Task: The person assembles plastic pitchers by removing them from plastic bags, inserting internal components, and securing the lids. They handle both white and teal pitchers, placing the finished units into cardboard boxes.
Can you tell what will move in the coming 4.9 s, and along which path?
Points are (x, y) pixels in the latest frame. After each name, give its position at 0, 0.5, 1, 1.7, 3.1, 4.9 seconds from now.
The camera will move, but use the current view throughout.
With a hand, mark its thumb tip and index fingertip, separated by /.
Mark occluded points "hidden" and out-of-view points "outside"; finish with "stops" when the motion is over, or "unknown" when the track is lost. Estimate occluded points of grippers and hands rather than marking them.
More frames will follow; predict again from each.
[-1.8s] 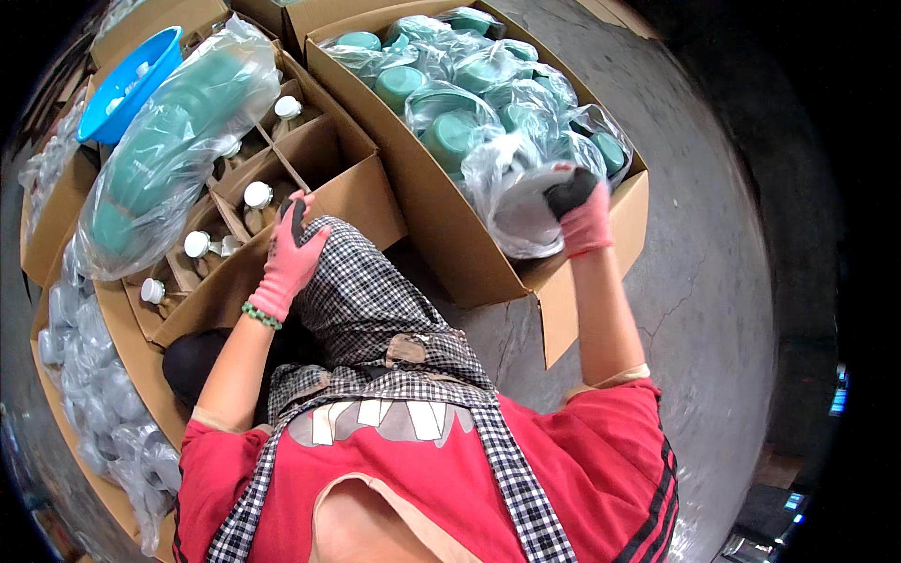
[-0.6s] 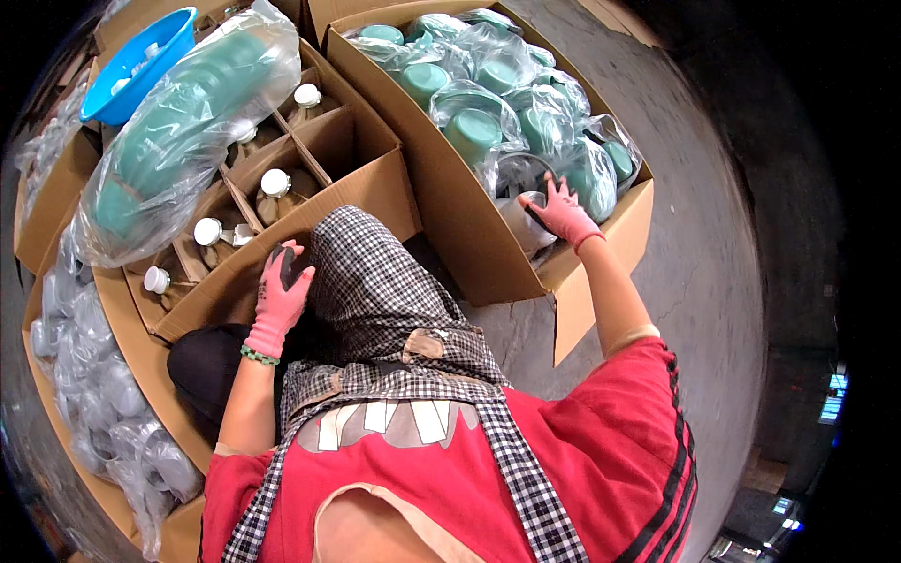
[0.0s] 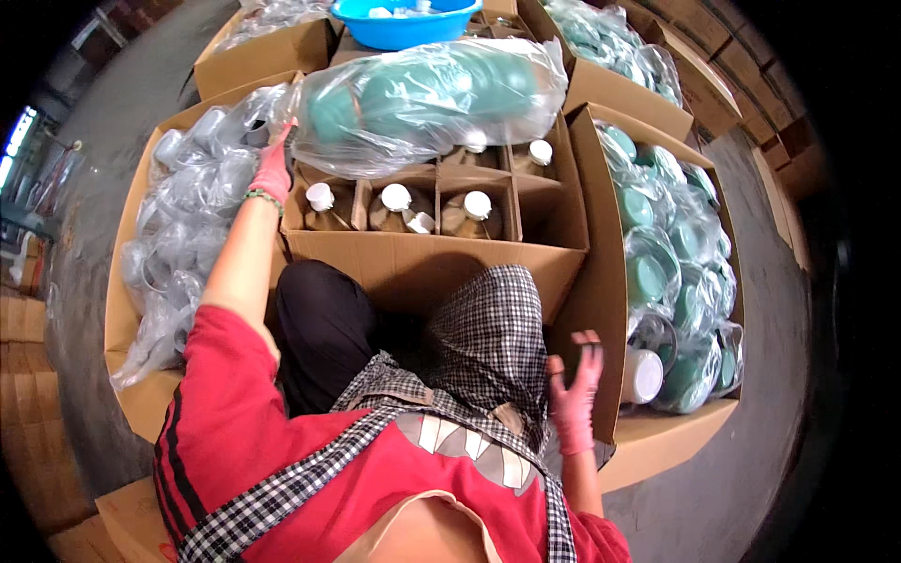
teal pitcher: (422, 99) (416, 94) (533, 137) (465, 218) (534, 287) (436, 300)
clear plastic bag: (422, 110) (429, 60) (554, 144) (384, 176) (449, 382) (382, 394)
round teal screw-on cap: hidden hidden hidden hidden (400, 321) (448, 204)
left hand: (293, 124)/(290, 126) outside unknown
right hand: (555, 360)/(579, 337) (515, 279)/(560, 229) (669, 237)/(687, 199) (543, 289)/(546, 252) (643, 192)/(657, 177) (520, 182)/(493, 171)

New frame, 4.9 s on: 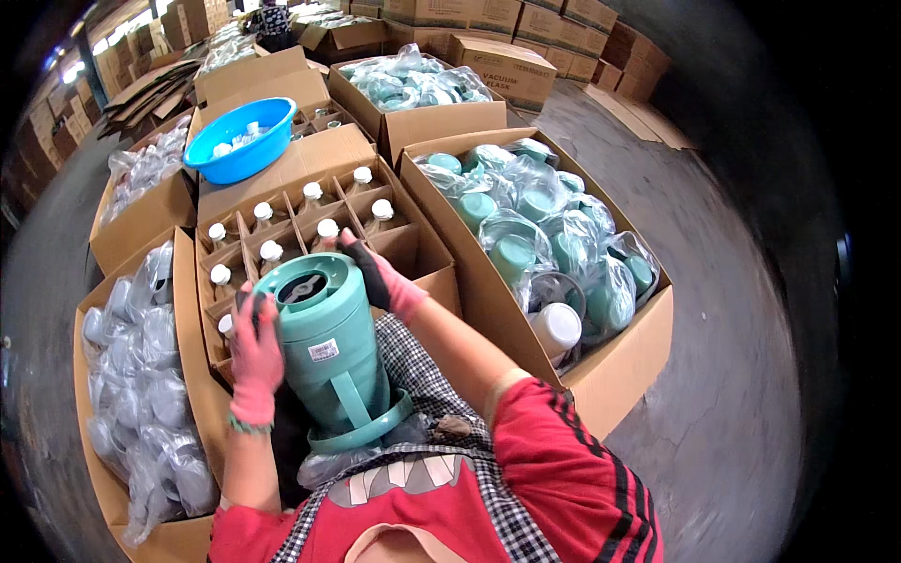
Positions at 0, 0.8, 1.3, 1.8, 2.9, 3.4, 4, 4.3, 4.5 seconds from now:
teal pitcher: (335, 363) (308, 364) stops
round teal screw-on cap: (306, 289) (270, 295) (280, 285) (238, 257) (212, 303) (198, 327) (134, 327) (177, 326) (197, 345)
silver glass liner: hidden hidden hidden hidden hidden (352, 225) (206, 226) (259, 241) (268, 265)
left hand: (263, 309)/(263, 293) (228, 314)/(241, 289) (242, 323)/(231, 296) (273, 332)/(217, 288) (205, 345)/(207, 327) (202, 341)/(209, 325) (148, 247)/(157, 231) (169, 273)/(184, 257) (196, 298)/(214, 282)
right hand: (346, 245)/(329, 248) (307, 291)/(314, 260) (329, 250)/(332, 241) (330, 229)/(317, 164) (352, 287)/(350, 275) (353, 176)/(366, 161) (289, 274)/(288, 223) (315, 219)/(290, 235) (303, 260)/(301, 216)

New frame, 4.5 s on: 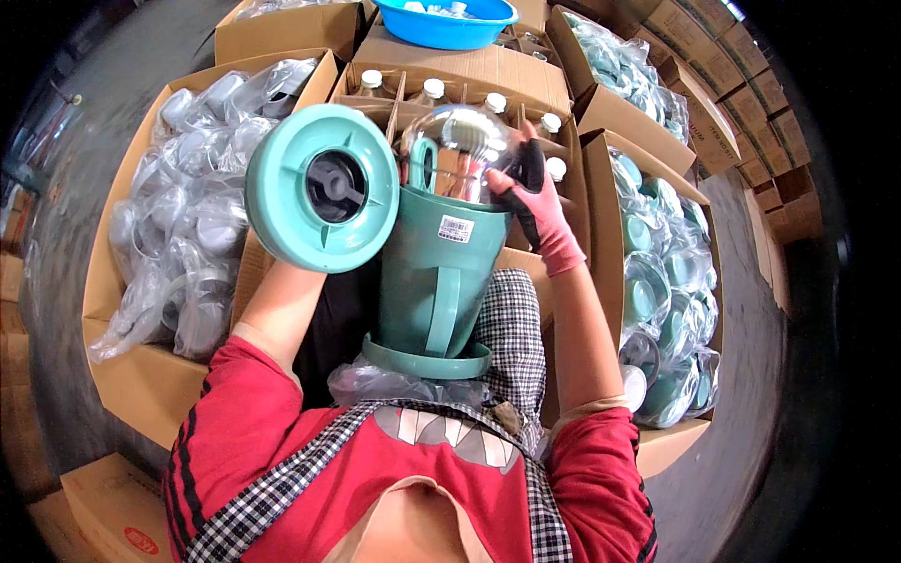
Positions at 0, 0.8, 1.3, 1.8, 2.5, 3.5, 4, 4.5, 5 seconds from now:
round teal screw-on cap: (324, 187) (316, 194) (460, 168) (463, 170) (460, 176) (428, 178) (484, 191) (440, 193) (482, 205)
silver glass liner: (458, 152) (455, 218) hidden hidden hidden hidden hidden hidden hidden
left hand: (362, 132)/(397, 129) (346, 139)/(368, 118) (418, 188)/(416, 127) (428, 187)/(431, 146) (422, 197)/(427, 156) (402, 143)/(415, 143) (449, 172)/(439, 153) (403, 160)/(420, 161) (464, 189)/(444, 192)
right hand: (498, 174)/(513, 128) (475, 178)/(476, 179) (536, 158)/(498, 149) (537, 158)/(498, 154) (530, 179)/(501, 167) (511, 190)/(492, 179) (552, 165)/(514, 166) (503, 197)/(489, 182) (542, 182)/(510, 181)

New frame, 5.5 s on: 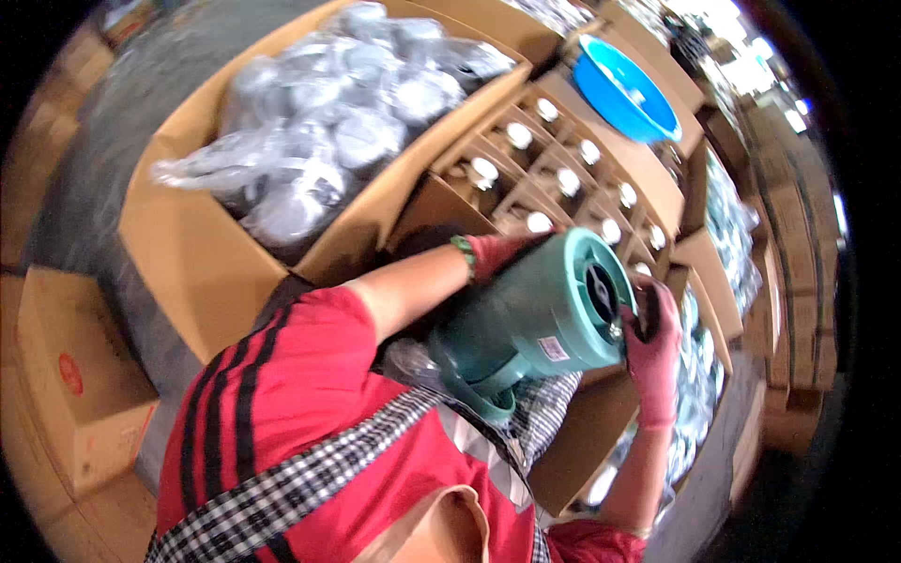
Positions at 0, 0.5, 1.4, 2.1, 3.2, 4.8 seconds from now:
teal pitcher: (521, 321) (527, 329) (528, 327) (529, 333) (553, 331) (571, 331)
clear plastic bag: (411, 363) (411, 363) (411, 363) (411, 363) (304, 89) (615, 173)
round teal screw-on cap: (597, 293) (600, 312) (593, 308) (593, 299) (634, 308) hidden
left hand: (560, 223)/(579, 247) (558, 236)/(576, 261) (567, 237)/(584, 261) (557, 230)/(573, 257) outside (490, 86)/(481, 86)
right hand: (625, 312)/(630, 281) (613, 329)/(615, 318) (606, 310)/(611, 308) (606, 320)/(614, 294) (520, 401)/(523, 384) (730, 372)/(740, 364)

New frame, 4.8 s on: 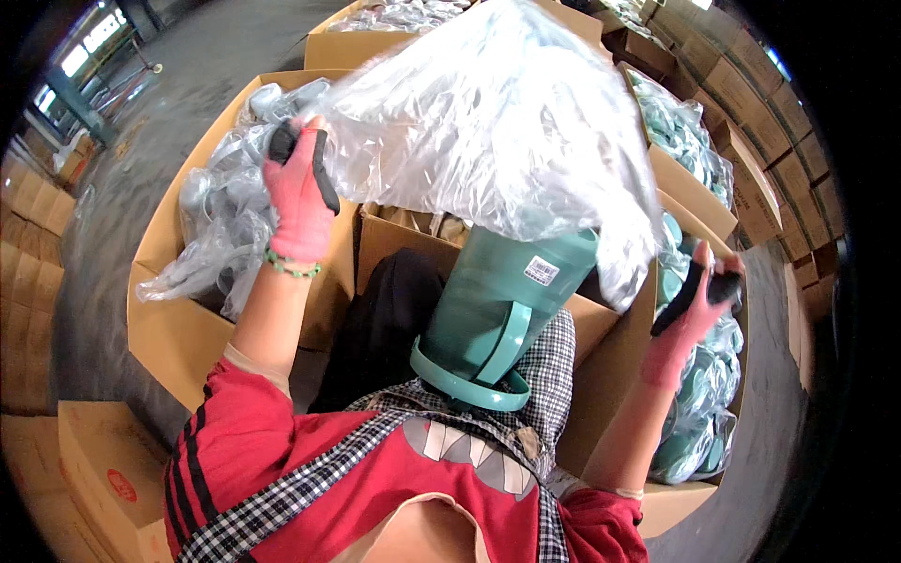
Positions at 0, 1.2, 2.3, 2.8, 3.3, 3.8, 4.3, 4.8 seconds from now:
teal pitcher: (507, 296) (507, 296) (507, 296) (520, 321) (482, 225) (429, 305) (486, 327) (471, 142)
clear plastic bag: (486, 134) (432, 221) (480, 254) (611, 265) (597, 250) (428, 329) (453, 332) (469, 147)
left hand: (330, 127)/(326, 130) (453, 165)/(455, 136) (368, 369)/(380, 366) (358, 333)/(371, 315) (437, 250)/(473, 262) (338, 307)/(375, 234) (337, 240)/(318, 195) (193, 224)/(182, 242)
right hand: (705, 257)/(716, 244) (571, 326)/(560, 274) (545, 344)/(533, 322) (609, 336)/(622, 300) (594, 328)/(641, 306) (492, 340)/(501, 326) (506, 404)/(500, 385) (613, 166)/(567, 124)

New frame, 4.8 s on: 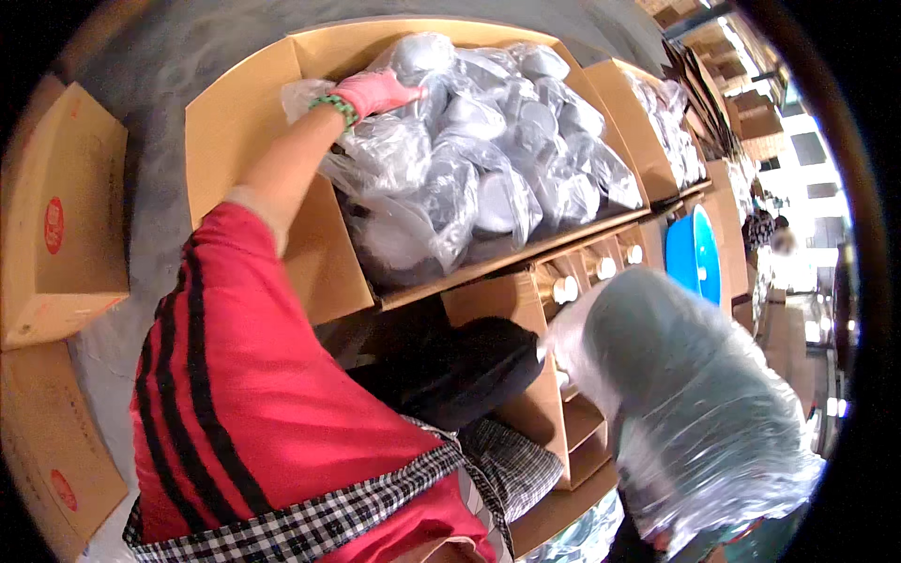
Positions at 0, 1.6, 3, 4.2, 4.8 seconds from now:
teal pitcher: (690, 401) (375, 86) stops
clear plastic bag: (690, 408) (375, 99) stops
white pitcher in clear bag: (383, 152) (428, 173) (609, 232) (671, 480) (576, 381)
left hand: (429, 94)/(386, 84) (462, 135)/(461, 120) outside/(644, 14) unknown
right hand: (703, 479)/(711, 433) (453, 94)/(462, 99) (538, 456)/(557, 450) (632, 377)/(633, 356) (565, 430)/(560, 403)

